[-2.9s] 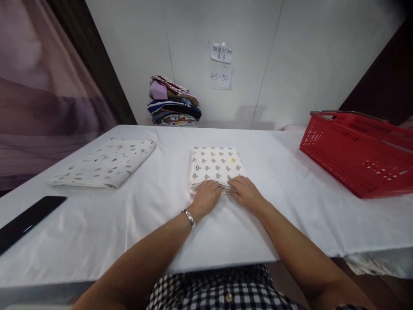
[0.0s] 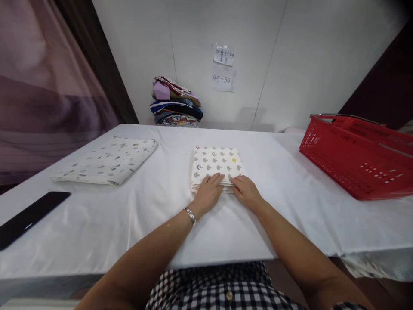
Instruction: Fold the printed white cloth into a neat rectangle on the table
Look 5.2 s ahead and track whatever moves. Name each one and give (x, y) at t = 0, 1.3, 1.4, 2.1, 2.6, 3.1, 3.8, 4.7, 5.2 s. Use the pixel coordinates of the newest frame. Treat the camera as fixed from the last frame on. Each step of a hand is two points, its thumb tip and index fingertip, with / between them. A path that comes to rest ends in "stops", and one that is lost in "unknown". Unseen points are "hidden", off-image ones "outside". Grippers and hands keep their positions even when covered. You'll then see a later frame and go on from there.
folded white cloth with gray and yellow print: (217, 168) (217, 169) (217, 168) (216, 169) (213, 168) (217, 173) (215, 173) (226, 168) (227, 166)
left hand: (222, 188)/(223, 189) (216, 188)/(224, 185) (213, 188)/(221, 186) (207, 193)/(212, 184) (212, 194)/(216, 182) (212, 195)/(215, 182) (213, 194)/(215, 181) (220, 207)/(226, 194) (216, 204)/(216, 206)
right hand: (233, 186)/(228, 182) (233, 188)/(228, 184) (233, 189)/(228, 185) (235, 192)/(225, 186) (233, 180)/(227, 169) (220, 169)/(221, 161) (204, 162)/(205, 154) (246, 161)/(248, 152) (217, 179)/(216, 171)

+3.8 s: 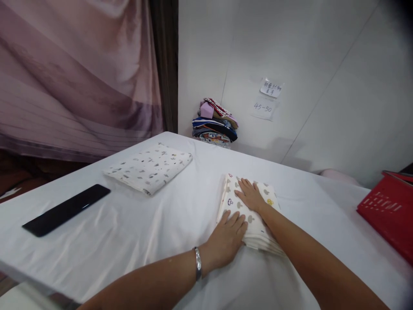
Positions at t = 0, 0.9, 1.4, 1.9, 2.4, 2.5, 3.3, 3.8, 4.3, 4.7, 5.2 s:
folded white cloth with gray and yellow print: (249, 211) (264, 209) (268, 209) (270, 208) stops
left hand: (246, 242)/(250, 224) (255, 266)/(265, 250) (248, 259)/(248, 261) (245, 240)/(248, 246) (252, 215)/(253, 216) (252, 213)/(253, 216) (254, 216)/(255, 219) (253, 215)/(256, 219) (255, 212)/(257, 213) (257, 211)/(262, 217) (250, 205)/(253, 211)
right hand: (237, 191)/(238, 182) (289, 207)/(291, 194) (252, 222)/(250, 208) (262, 231)/(256, 221) (269, 227)/(261, 219) (265, 229)/(259, 221) (265, 229)/(261, 228) (262, 234)/(260, 229) (275, 229)/(266, 223) (265, 234)/(260, 224) (268, 236)/(257, 220)

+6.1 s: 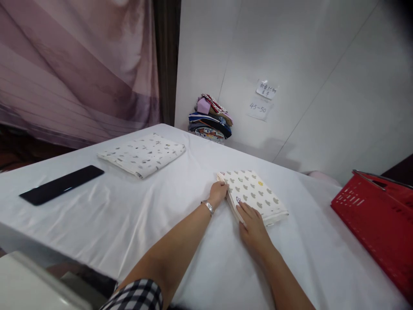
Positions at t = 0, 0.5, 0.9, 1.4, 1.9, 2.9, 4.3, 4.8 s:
folded white cloth with gray and yellow print: (251, 195) (251, 194) (250, 193) (251, 194) (252, 195) (247, 209) stops
left hand: (229, 185)/(228, 190) (227, 184)/(223, 182) (226, 185)/(226, 185) (234, 189)/(238, 187) (232, 178)/(234, 175) (227, 224)/(232, 213) (233, 224)/(238, 223) (232, 226)/(238, 225)
right hand: (245, 224)/(236, 206) (245, 222)/(234, 209) (241, 219)/(236, 223) (242, 216)/(239, 219) (247, 213)/(242, 212) (255, 235)/(247, 228) (268, 250)/(258, 236) (270, 252)/(258, 238)

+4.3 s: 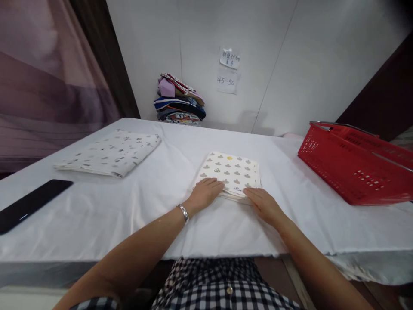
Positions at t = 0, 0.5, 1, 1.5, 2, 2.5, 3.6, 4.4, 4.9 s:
folded white cloth with gray and yellow print: (229, 176) (228, 175) (229, 175) (227, 174) (227, 174) (228, 175) (213, 167) (220, 169) (223, 164)
left hand: (220, 189)/(224, 188) (219, 191)/(225, 189) (221, 193)/(226, 191) (222, 193)/(226, 192) (220, 192)/(225, 190) (215, 172)/(216, 165) (196, 160)/(190, 157) (207, 163)/(201, 158) (223, 178)/(225, 172)
right hand: (251, 199)/(242, 191) (253, 200)/(242, 194) (245, 199)/(238, 190) (243, 198)/(233, 190) (226, 198)/(219, 185) (236, 177)/(235, 168) (239, 172)/(236, 164) (243, 184)/(235, 173) (226, 193)/(220, 180)

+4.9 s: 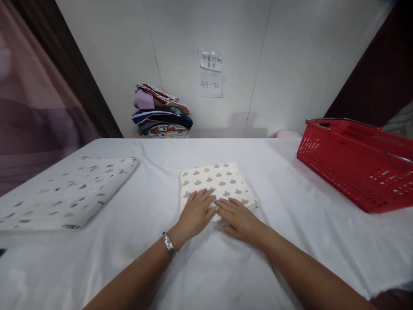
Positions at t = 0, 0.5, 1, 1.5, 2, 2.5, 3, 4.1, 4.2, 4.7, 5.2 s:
left hand: (216, 208)/(218, 198) (222, 218)/(225, 209) (223, 219)/(225, 213) (223, 218)/(226, 212) (223, 218)/(225, 212) (222, 216)/(224, 211) (221, 213)/(223, 211) (222, 214)/(224, 212) (222, 215)/(224, 212) (224, 217)/(224, 212) (220, 220)/(225, 212)
right hand: (223, 229)/(213, 211) (261, 193)/(264, 203) (254, 196)/(258, 204) (257, 195)/(261, 202) (254, 200)/(258, 206) (254, 196)/(256, 198) (252, 197)/(254, 195) (252, 197)/(251, 193) (252, 198)/(251, 193) (252, 197)/(250, 191) (246, 204)/(241, 191)

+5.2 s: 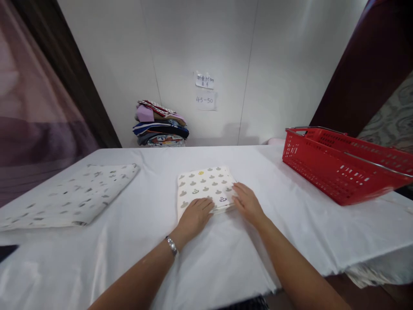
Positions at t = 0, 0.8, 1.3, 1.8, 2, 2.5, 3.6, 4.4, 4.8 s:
left hand: (212, 214)/(217, 207) (199, 219)/(201, 211) (197, 216)/(201, 213) (193, 217)/(199, 218) (194, 218)/(199, 217) (189, 221)/(189, 223) (187, 212)/(186, 201) (187, 206)/(178, 195) (173, 204)/(166, 194)
right hand: (235, 200)/(231, 190) (225, 211)/(219, 204) (219, 212)/(214, 207) (216, 212)/(210, 209) (209, 216)/(202, 212) (211, 216)/(203, 214) (189, 186)/(190, 179) (208, 176)/(209, 170) (209, 177)/(211, 172)

